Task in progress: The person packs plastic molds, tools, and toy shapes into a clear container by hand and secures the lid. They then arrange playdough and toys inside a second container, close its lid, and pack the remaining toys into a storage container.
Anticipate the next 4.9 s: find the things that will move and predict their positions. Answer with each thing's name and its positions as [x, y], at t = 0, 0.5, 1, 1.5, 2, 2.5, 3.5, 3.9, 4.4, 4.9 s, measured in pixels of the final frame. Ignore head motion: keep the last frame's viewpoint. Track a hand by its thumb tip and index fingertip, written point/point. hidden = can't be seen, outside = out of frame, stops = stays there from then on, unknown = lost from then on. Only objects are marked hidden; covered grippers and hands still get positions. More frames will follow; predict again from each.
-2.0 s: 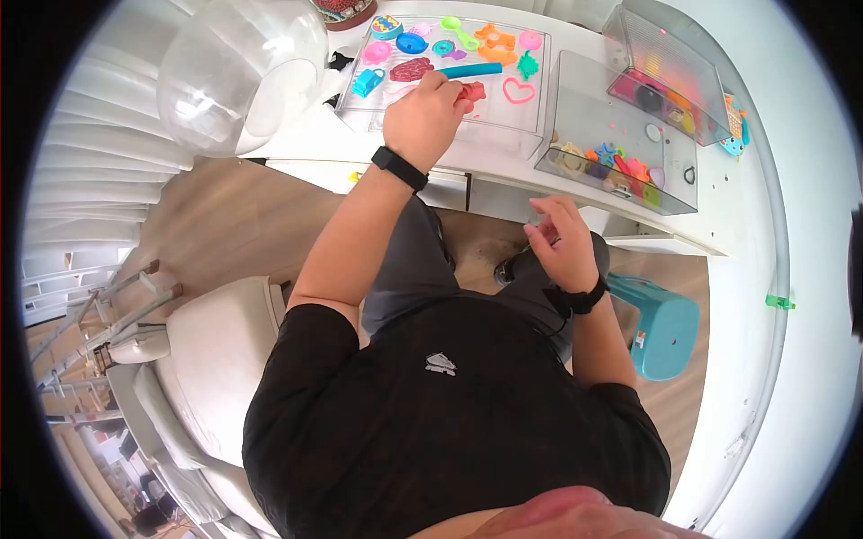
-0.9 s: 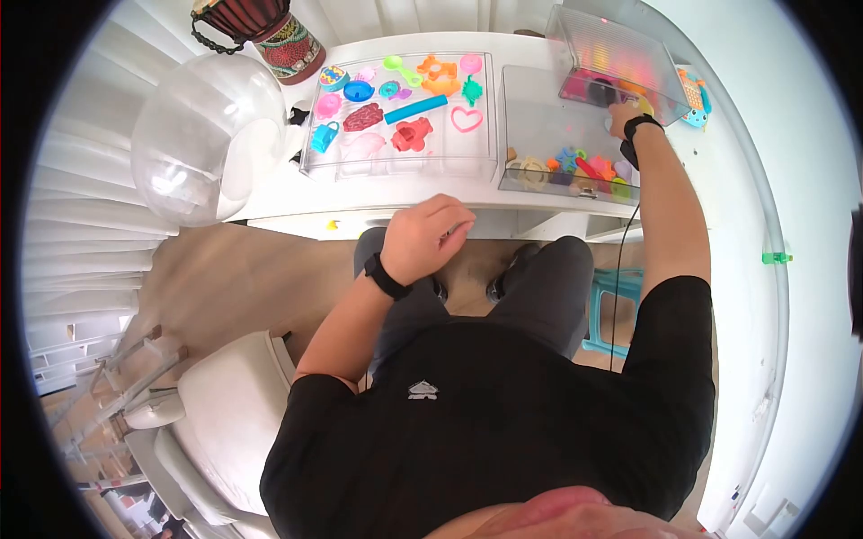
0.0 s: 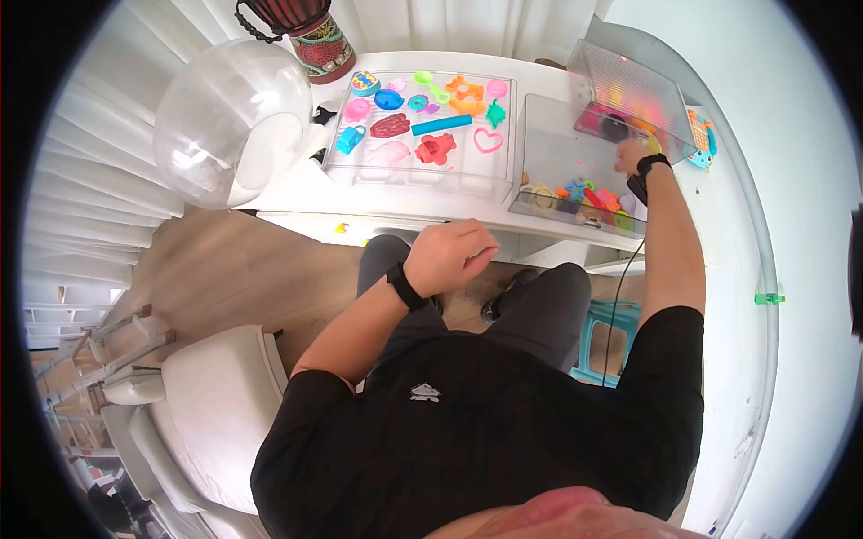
white round mold: hidden [536, 207] [480, 169] [472, 159] [466, 156] stops
lavender heart mold: [627, 203] [627, 203] [627, 203] [627, 203] hidden hidden [531, 202] [504, 164] [507, 162] [500, 154]
left hand: [489, 252]/[491, 248] [524, 235]/[523, 198] [484, 187]/[482, 159] [473, 171]/[473, 155] [511, 201]/[516, 195] [532, 258]/[533, 253] [531, 220]/[536, 190] [503, 186]/[497, 176] [505, 175]/[500, 169] [495, 166]/[493, 159]
right hand: [623, 173]/[623, 163] [540, 209]/[541, 192] [520, 215]/[526, 199] [547, 254]/[546, 247] [633, 202]/[639, 191] [631, 194]/[629, 187] [547, 200]/[548, 192] [541, 189]/[543, 186] [554, 245]/[553, 245] [546, 252]/[546, 251]

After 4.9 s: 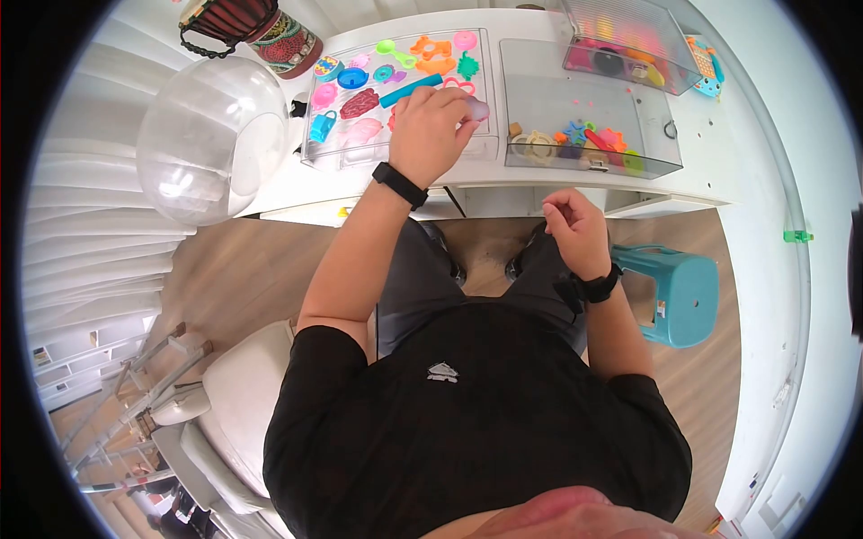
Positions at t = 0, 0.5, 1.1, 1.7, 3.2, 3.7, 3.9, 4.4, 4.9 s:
small brown block: [515, 128] [515, 128] [515, 128] [515, 128] [432, 116] [361, 96] [340, 92] stops
left hand: [472, 123]/[467, 116] [450, 127]/[449, 114] [455, 131]/[454, 124] [527, 192]/[528, 186] [428, 124]/[431, 100] [338, 104]/[330, 94] [339, 93]/[333, 88] [330, 108]/[322, 98] [443, 179]/[441, 169]
right hand: [546, 207]/[546, 206] [545, 213]/[546, 211] [546, 213]/[546, 209] [554, 116]/[558, 104] [475, 141]/[471, 130] [529, 156]/[525, 151] [530, 158]/[525, 151] [564, 103]/[566, 95] [538, 143]/[549, 127]

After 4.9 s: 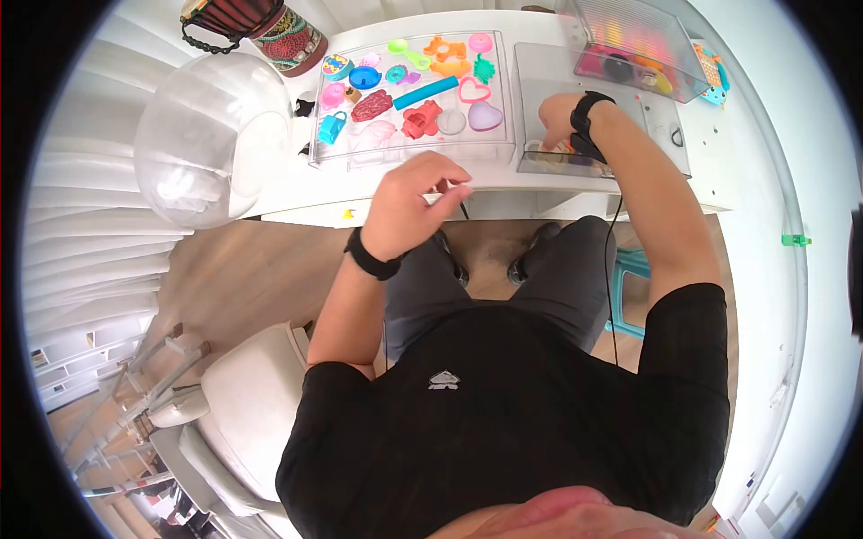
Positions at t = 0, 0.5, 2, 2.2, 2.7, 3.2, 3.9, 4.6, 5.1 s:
beige plastic mold: [545, 155] [546, 142] [349, 109] [353, 108] stops
white ring cutter: [531, 150] [531, 150] [531, 150] [531, 150] [531, 150] [531, 150] [538, 125] [545, 100] [508, 172]
left hand: [464, 188]/[463, 178] [469, 196]/[470, 186] [364, 119]/[341, 94] [370, 120]/[344, 95] [343, 116]/[324, 101] [449, 174]/[452, 164] [485, 206]/[485, 201] [476, 200]/[478, 184] [507, 203]/[500, 150]
right hand: [550, 150]/[561, 133] [555, 145]/[558, 135] [560, 145]/[554, 147] [586, 140]/[579, 143] [601, 135]/[594, 137] [561, 137]/[566, 124] [543, 148]/[544, 131] [553, 92]/[558, 87] [521, 172]/[526, 159]

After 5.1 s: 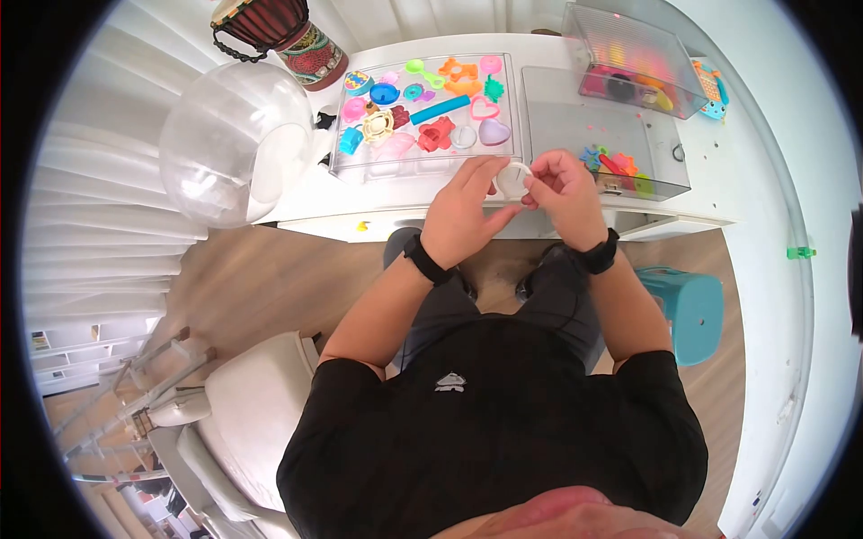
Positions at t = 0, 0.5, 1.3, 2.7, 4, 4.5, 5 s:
white ring cutter: [514, 181] [447, 122] hidden [407, 78] stops
blue star cutter: [591, 158] [591, 158] [591, 158] [591, 158] [561, 146] [519, 201] [454, 107]
left hand: [512, 210]/[507, 161] [459, 143]/[444, 107] [420, 82]/[392, 72] [510, 252]/[509, 241] [516, 215]/[518, 183] [519, 216]/[526, 176] [451, 125]/[448, 96]
right hand: [526, 182]/[531, 170] [526, 178]/[529, 164] [546, 216]/[543, 215] [596, 157]/[597, 146] [570, 147]/[577, 144] [528, 196]/[535, 193] [532, 204]/[531, 193]

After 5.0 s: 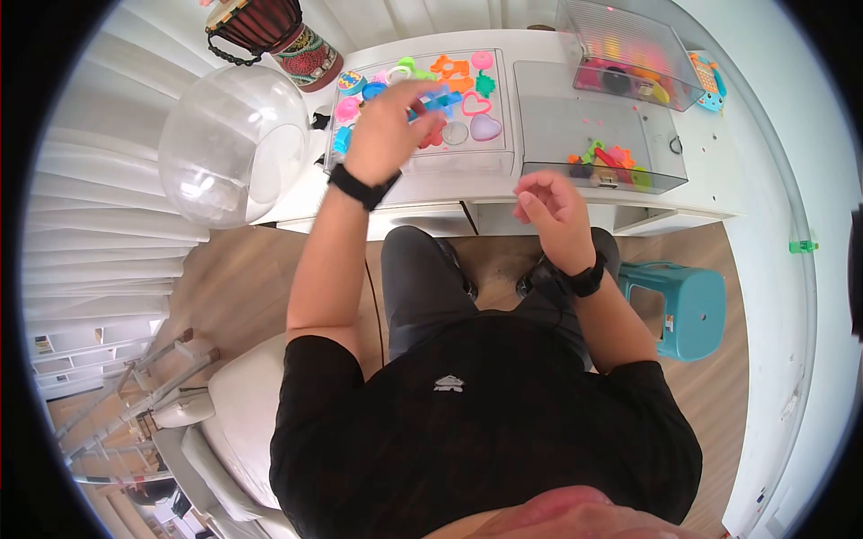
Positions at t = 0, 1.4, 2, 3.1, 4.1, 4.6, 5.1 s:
blue star cutter: [442, 102] [425, 67] stops
small coral pink cutter: [616, 154] [616, 154] hidden [527, 182] [443, 55] [448, 60] [446, 64]
left hand: [439, 121]/[436, 91] [468, 200]/[467, 189] [486, 247]/[486, 239] [525, 205]/[535, 165] [449, 64]/[439, 46] [453, 67]/[443, 49] [423, 81]/[424, 74]
right hand: [522, 196]/[521, 186] [604, 127]/[608, 114] [622, 159]/[628, 149] [522, 190]/[517, 170] [528, 233]/[526, 229] [536, 241]/[533, 238] [628, 146]/[626, 138]

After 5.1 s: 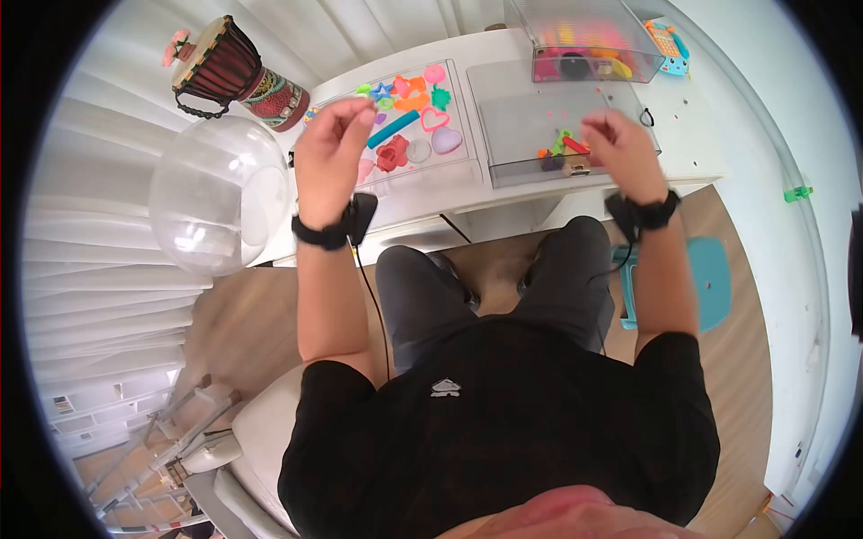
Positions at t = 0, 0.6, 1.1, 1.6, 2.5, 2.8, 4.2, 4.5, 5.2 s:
orange star mold: [591, 143] [591, 143] [590, 131] [549, 107] [463, 208] [383, 148] [362, 127] stops
left hand: [367, 111]/[368, 104] [455, 247]/[454, 238] [457, 255]/[456, 247] [462, 234]/[461, 211] [470, 224]/[462, 187] [402, 163]/[381, 136] [428, 201]/[427, 191] [472, 252]/[470, 243] [461, 264]/[459, 257]
right hand: [586, 129]/[584, 122] [601, 137]/[603, 126] [601, 123]/[601, 116] [569, 105]/[572, 104] [494, 207]/[491, 197] [500, 224]/[495, 217] [579, 140]/[580, 136] [569, 118]/[581, 111] [575, 145]/[589, 135]

